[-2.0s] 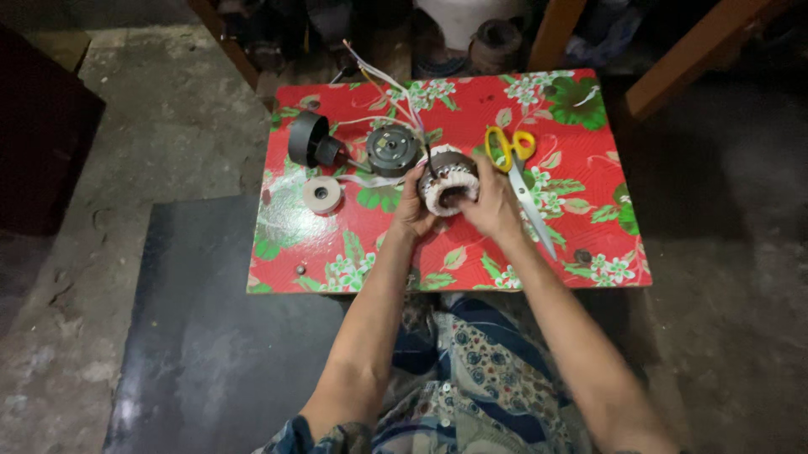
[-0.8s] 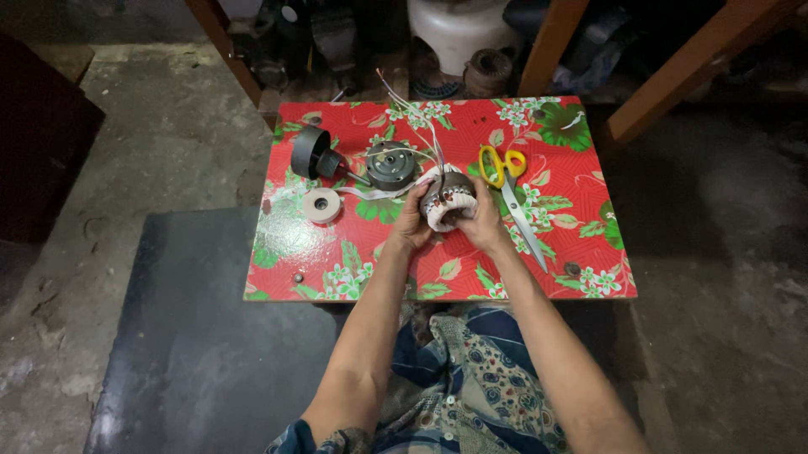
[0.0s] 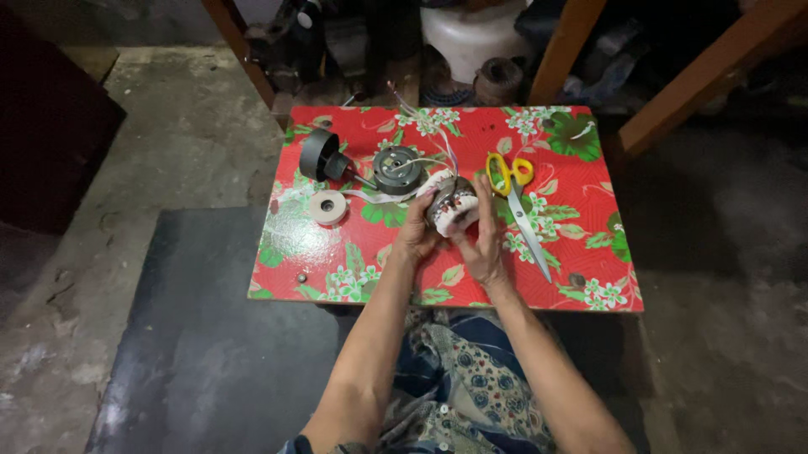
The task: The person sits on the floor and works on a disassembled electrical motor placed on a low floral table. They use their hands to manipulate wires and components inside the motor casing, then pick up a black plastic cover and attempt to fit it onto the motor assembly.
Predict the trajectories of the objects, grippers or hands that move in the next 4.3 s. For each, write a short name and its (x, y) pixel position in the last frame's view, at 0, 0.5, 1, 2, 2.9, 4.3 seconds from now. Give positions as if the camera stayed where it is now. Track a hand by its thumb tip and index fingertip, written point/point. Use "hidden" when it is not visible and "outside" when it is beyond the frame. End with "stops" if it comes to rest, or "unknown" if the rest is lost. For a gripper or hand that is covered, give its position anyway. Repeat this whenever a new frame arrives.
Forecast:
left hand: (432, 193)/(450, 181) (435, 196)/(449, 187) (436, 192)/(448, 178) (416, 184)/(451, 178) (406, 179)/(437, 188) (392, 157)/(434, 175)
right hand: (446, 228)/(479, 179) (437, 222)/(468, 200) (445, 215)/(469, 194) (449, 222)/(473, 168) (492, 156)/(461, 168) (497, 175)/(464, 183)

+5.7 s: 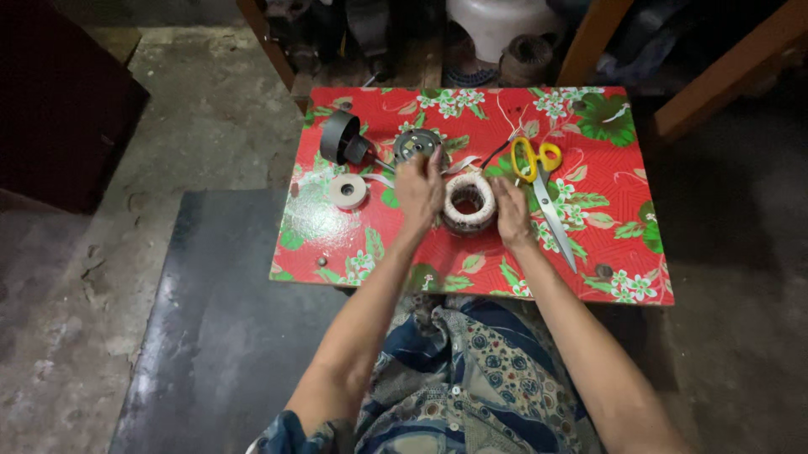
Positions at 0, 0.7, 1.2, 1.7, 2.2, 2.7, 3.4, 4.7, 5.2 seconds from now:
shallow dark grey motor end cover: (417, 149) (429, 152) (441, 156) (416, 173) (417, 172) (423, 171) (420, 177) (436, 166) (456, 153)
left hand: (438, 154)/(430, 163) (447, 176)/(408, 129) (434, 154)/(436, 141) (379, 165)/(427, 148) (377, 162)/(428, 150) (387, 163)/(425, 153) (387, 167)/(430, 156) (431, 157)/(434, 146) (473, 170)/(430, 114)
right hand: (497, 182)/(481, 183) (500, 182)/(488, 192) (500, 180)/(489, 195) (503, 180)/(488, 191) (512, 177)/(487, 182) (500, 126)/(486, 128) (522, 119)/(512, 121) (492, 142)/(512, 130) (504, 141)/(524, 127)

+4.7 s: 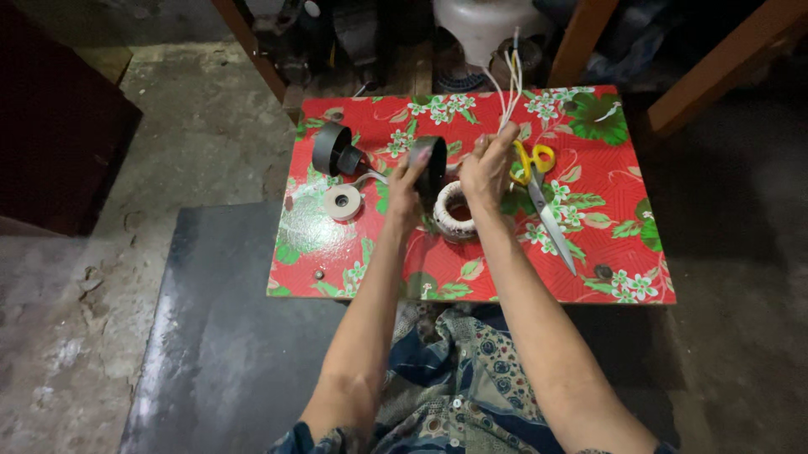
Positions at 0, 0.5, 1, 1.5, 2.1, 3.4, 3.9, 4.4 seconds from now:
shallow dark grey motor end cover: (429, 165) (452, 149) stops
deep black cup-shaped motor cover: (330, 149) (330, 149) (330, 149) (342, 134) (362, 145) (414, 142) (465, 177) (463, 170)
motor rotor with steel shaft: (352, 161) (352, 161) (352, 161) (364, 154) (374, 164) (441, 161) (499, 200) (495, 199)
left hand: (424, 156)/(427, 144) (468, 168)/(421, 113) (414, 150)/(392, 117) (360, 138)/(330, 133) (375, 120)/(338, 138) (410, 149)/(391, 118) (483, 207)/(440, 131) (480, 185)/(434, 130)
right hand: (485, 138)/(504, 125) (497, 137)/(517, 122) (497, 134)/(505, 122) (492, 137)/(500, 122) (488, 138)/(498, 126) (460, 185)/(455, 175) (491, 212)/(492, 198) (510, 215)/(507, 213)

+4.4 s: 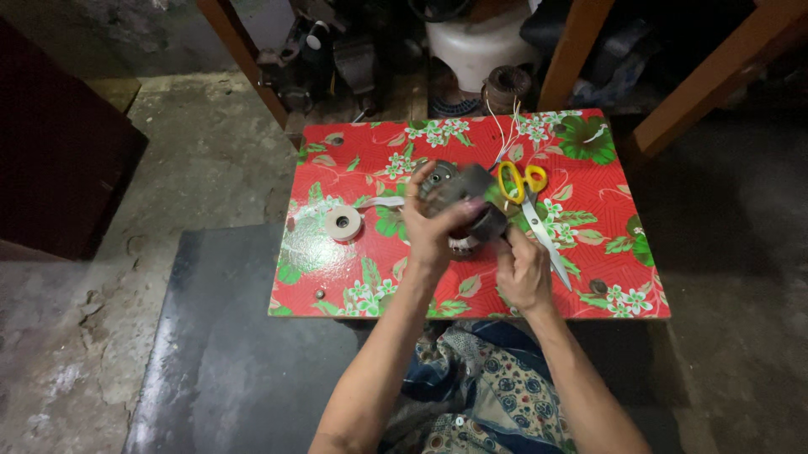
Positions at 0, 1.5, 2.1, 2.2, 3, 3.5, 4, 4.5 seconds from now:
white-wrapped motor stator with lead wires: (462, 245) (462, 245) (460, 226) (461, 223) (469, 222) (462, 250) stops
deep black cup-shaped motor cover: (457, 198) (395, 183) (407, 208) (409, 206) (423, 191) (418, 194) (430, 193) (429, 188)
motor rotor with steel shaft: (487, 224) (518, 225) (520, 234) stops
left hand: (473, 212)/(428, 161) (357, 193)/(396, 166) (376, 210)/(403, 189) (378, 211)/(408, 188) (405, 195)/(418, 180) (404, 202)/(421, 199) (457, 219)/(402, 168) (454, 209)/(401, 158)
right hand: (503, 240)/(500, 237) (508, 233)/(528, 216) (440, 255)/(487, 205) (441, 249)/(476, 208) (447, 248)/(466, 215) (415, 216)/(422, 196) (476, 176)/(464, 176) (471, 182)/(457, 189)

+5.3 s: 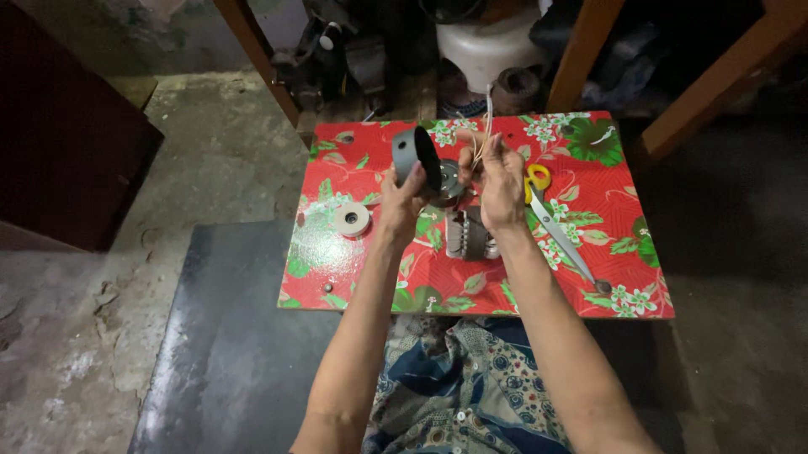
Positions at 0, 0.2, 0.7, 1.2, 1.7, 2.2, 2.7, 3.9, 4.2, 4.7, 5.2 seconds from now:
deep black cup-shaped motor cover: (417, 160) (417, 152) (433, 154) (441, 157) (444, 158) (446, 159) (433, 170) (458, 184) stops
left hand: (425, 167)/(422, 154) (414, 162)/(422, 149) (394, 153)/(436, 143) (392, 151)/(448, 145) (397, 152)/(448, 146) (401, 154)/(449, 147) (400, 161)/(429, 152) (426, 168)/(464, 169) stops
right hand: (497, 136)/(459, 135) (478, 140)/(448, 143) (453, 154)/(457, 142) (459, 154)/(462, 147) (454, 157)/(457, 150) (457, 155)/(457, 149) (470, 154)/(466, 154) (467, 173)/(474, 173) (472, 166)/(478, 170) stops

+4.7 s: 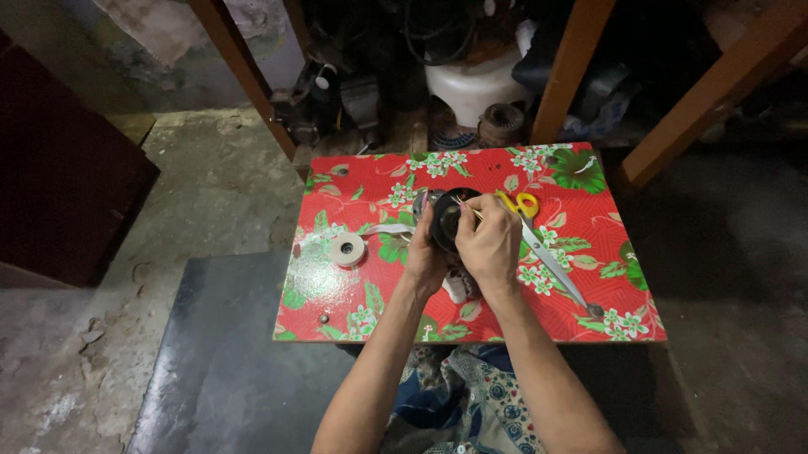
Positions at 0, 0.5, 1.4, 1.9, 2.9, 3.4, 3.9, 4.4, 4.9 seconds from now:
left hand: (423, 208)/(459, 210) (423, 208)/(459, 208) (423, 208)/(457, 209) (432, 211)/(462, 212) (432, 212)/(461, 211) (437, 213)/(459, 207) (434, 213)/(466, 213) (439, 222)/(461, 216) (440, 224)/(464, 215)

